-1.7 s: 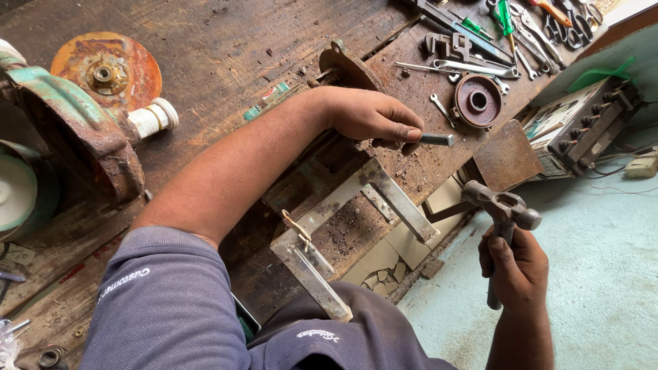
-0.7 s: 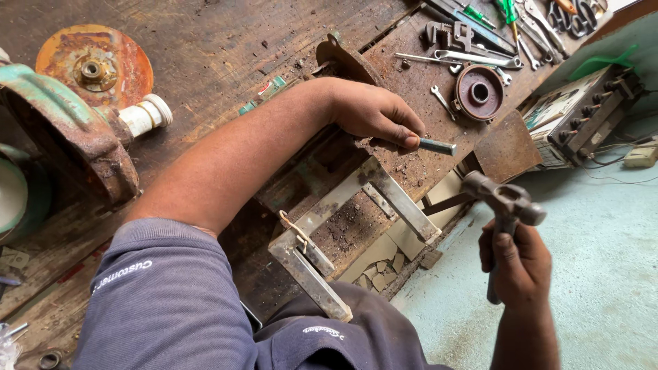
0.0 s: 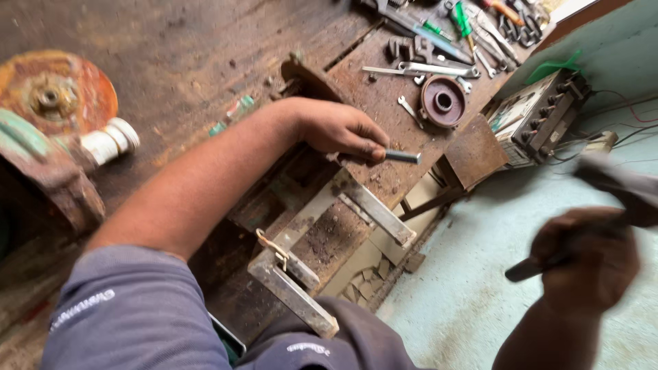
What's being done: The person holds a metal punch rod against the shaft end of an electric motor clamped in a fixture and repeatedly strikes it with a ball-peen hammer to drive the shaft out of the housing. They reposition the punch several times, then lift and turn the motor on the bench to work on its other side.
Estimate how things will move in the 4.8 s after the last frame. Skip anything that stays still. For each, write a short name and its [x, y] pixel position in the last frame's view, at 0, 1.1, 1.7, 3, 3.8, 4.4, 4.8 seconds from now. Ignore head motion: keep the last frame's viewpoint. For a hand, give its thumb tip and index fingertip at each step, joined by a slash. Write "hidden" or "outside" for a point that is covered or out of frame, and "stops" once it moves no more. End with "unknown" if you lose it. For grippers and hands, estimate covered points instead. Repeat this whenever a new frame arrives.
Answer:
ball-peen hammer: [601, 218] [504, 233] [494, 196] [404, 127] [393, 65] stops
steel punch rod: [395, 155] [398, 156] [397, 157] [470, 199] [386, 112] [394, 117] [394, 117]
left hand: [383, 157]/[367, 167] [388, 158]/[370, 167] [385, 162]/[371, 168] [447, 210]/[430, 208] [383, 125]/[365, 113] [404, 161]/[385, 155] [376, 168]/[355, 162]
right hand: [584, 238]/[565, 229] [515, 240]/[487, 238] [502, 208]/[489, 205] [408, 139]/[396, 112] [436, 67]/[431, 52] [453, 115]/[454, 106] [453, 125]/[448, 111]

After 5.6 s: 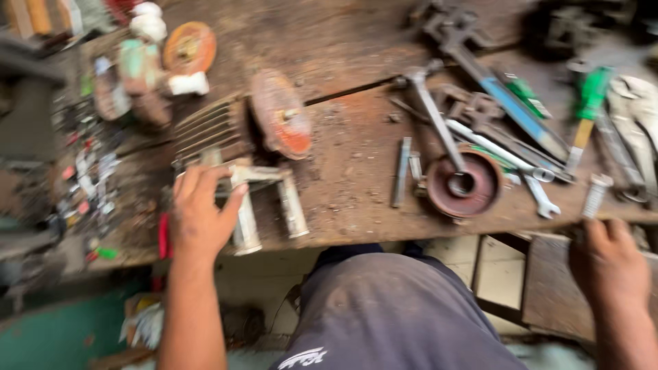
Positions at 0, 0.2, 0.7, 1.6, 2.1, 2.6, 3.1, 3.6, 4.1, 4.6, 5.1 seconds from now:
rusty finned electric motor with metal stand: [226, 139] [223, 143] [235, 142] [234, 135] [235, 133] [240, 134] [247, 141] [233, 138] [234, 139] [239, 137] [242, 134]
medium silver spanner: [593, 202] [539, 196] [386, 177] [228, 149] [258, 156] [314, 165] [594, 214] [586, 175] stops
small open-ended spanner: [416, 173] [416, 173] [416, 173] [416, 173] [416, 173] [416, 173] [416, 173] [416, 173] [416, 173] [416, 173] [419, 221]
left hand: [245, 189]/[229, 176] [227, 199]/[213, 183] [209, 204]/[194, 185] [233, 209]/[222, 177] [247, 205]/[226, 151] [249, 207]/[230, 154] [244, 199]/[228, 158] [233, 197]/[212, 162] [230, 199]/[213, 156] [239, 198]/[218, 155] [238, 201]/[219, 157]
right hand: [576, 245]/[583, 231] [567, 243]/[573, 230] [435, 182]/[447, 171] [264, 157]/[268, 149] [283, 169]/[297, 162] [339, 190]/[336, 168] [608, 218]/[618, 214] [521, 205]/[513, 191] [420, 235]/[431, 221] [408, 234]/[429, 211] [420, 244]/[430, 222]

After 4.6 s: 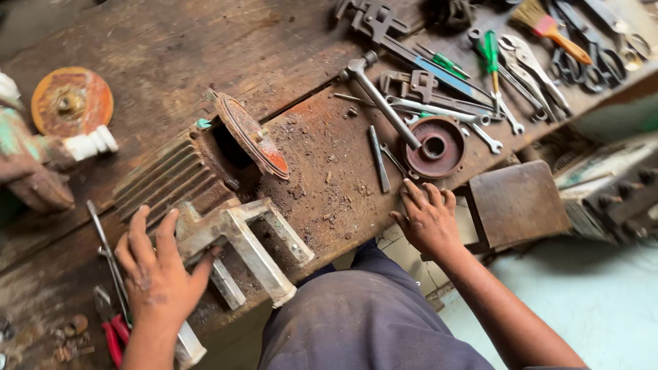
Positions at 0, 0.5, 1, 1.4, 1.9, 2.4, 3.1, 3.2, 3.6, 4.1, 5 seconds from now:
small open-ended spanner: [395, 161] [406, 197] [410, 203] [310, 198] [238, 171] [235, 168] [252, 173] [256, 172] [267, 184] [257, 177] [265, 186]
left hand: [215, 253]/[174, 212] [219, 255]/[180, 213] [214, 257]/[176, 216] [214, 259]/[178, 217] [221, 259]/[183, 212] [218, 260]/[183, 213] [226, 257]/[188, 212] [227, 256]/[188, 211] [225, 251]/[188, 212] [221, 255]/[191, 213] [224, 260]/[185, 218]
right hand: [393, 216]/[403, 188] [406, 220]/[408, 197] [414, 219]/[414, 203] [308, 197]/[310, 190] [252, 157]/[253, 151] [243, 153]/[249, 148] [263, 173]/[274, 166] [270, 170]/[281, 165] [277, 191]/[287, 173] [263, 177]/[278, 171] [286, 198]/[280, 181]

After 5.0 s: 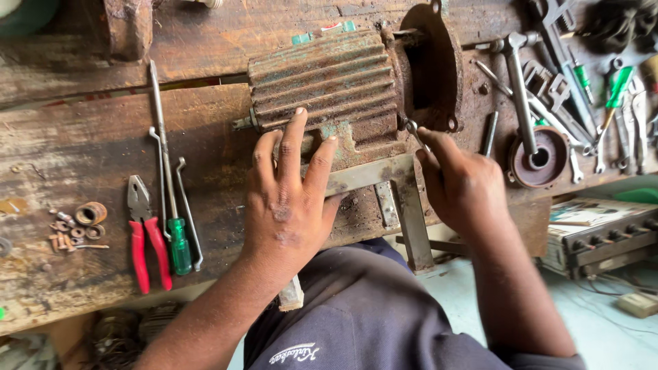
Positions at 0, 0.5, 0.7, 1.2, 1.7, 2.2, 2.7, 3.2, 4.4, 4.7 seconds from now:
steel punch rod: [490, 134] [490, 134] [490, 134] [490, 134] [490, 134] [490, 134] [490, 134] [484, 143] [446, 51] [442, 48]
rusty finned electric motor with metal stand: [332, 95] [333, 95] [334, 97] [333, 96] [334, 91] [331, 100] [324, 109] [331, 111] [327, 101] [324, 103]
small open-ended spanner: [419, 138] [419, 129] [420, 133] [415, 125] [412, 112] [452, 171] [494, 143] hidden [496, 154] [496, 154]
left hand: [334, 200]/[330, 139] [328, 199]/[331, 140] [338, 200]/[333, 140] [334, 197]/[333, 139] [325, 186]/[329, 129] [338, 186]/[327, 133] [319, 189]/[312, 133] [392, 218]/[342, 193] [430, 81]/[422, 59] [423, 87]/[406, 72]
right hand: [423, 157]/[424, 136] [422, 139]/[424, 122] [424, 146]/[428, 134] [424, 131]/[424, 126] [424, 98]/[424, 100] [457, 180]/[461, 168] [490, 157]/[493, 155] [460, 126]/[474, 90] [433, 30]/[437, 12] [421, 38]/[428, 22]

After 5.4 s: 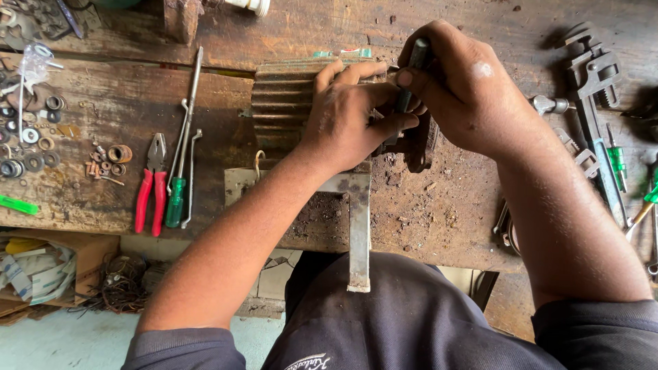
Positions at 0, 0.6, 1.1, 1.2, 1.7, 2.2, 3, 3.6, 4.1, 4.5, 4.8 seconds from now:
ball-peen hammer: [545, 109] [545, 109] [570, 128] [597, 115] outside outside outside outside [562, 9] [548, 1] [565, 2]
steel punch rod: [410, 80] [410, 91] [407, 82] [406, 84] [411, 84] [413, 91] [413, 88] [413, 88] [410, 98] [418, 99] [418, 96]
left hand: [414, 124]/[407, 106] [410, 128]/[395, 120] [408, 121]/[394, 110] [408, 124]/[397, 115] [415, 123]/[396, 115] [415, 139]/[399, 126] [416, 128]/[404, 108] [417, 130]/[403, 111] [417, 134]/[410, 112] [419, 132]/[403, 118] [420, 132]/[407, 111]
right hand: [404, 73]/[415, 58] [561, 197]/[590, 185] [547, 143]/[554, 143] [583, 125]/[576, 126] outside [527, 20]/[550, 6] outside/[587, 17] [597, 25]/[575, 34] [559, 37]/[547, 40] [551, 31]/[555, 30] [567, 39]/[560, 32]

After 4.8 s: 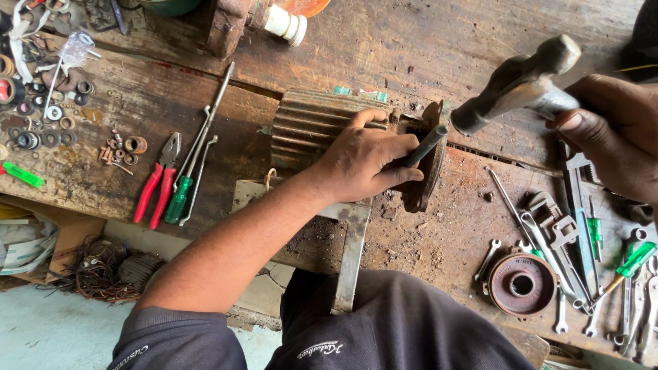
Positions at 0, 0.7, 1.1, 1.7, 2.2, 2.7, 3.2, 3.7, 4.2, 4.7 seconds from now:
ball-peen hammer: [553, 101] [620, 49] [582, 108] [567, 119] [559, 121] [554, 125] [546, 124] [537, 114] [657, 48] [586, 98]
steel punch rod: [424, 148] [410, 156] [413, 136] [416, 139] [415, 133] [419, 135] [421, 137] [421, 142] [416, 144] [419, 136]
left hand: [420, 179]/[412, 157] [418, 182]/[402, 164] [418, 170]/[410, 150] [418, 171]/[415, 147] [419, 167]/[421, 139] [420, 169]/[421, 142] [419, 172]/[419, 146] [420, 171]/[429, 139] [422, 170]/[416, 147] [420, 168]/[426, 137]
right hand: [554, 127]/[550, 117] [606, 90]/[593, 67] [586, 133]/[578, 110] [564, 143]/[568, 131] [559, 141]/[555, 127] [548, 143]/[546, 123] [540, 140]/[547, 128] [548, 134]/[549, 131] [613, 86]/[617, 64] [579, 129]/[584, 120]

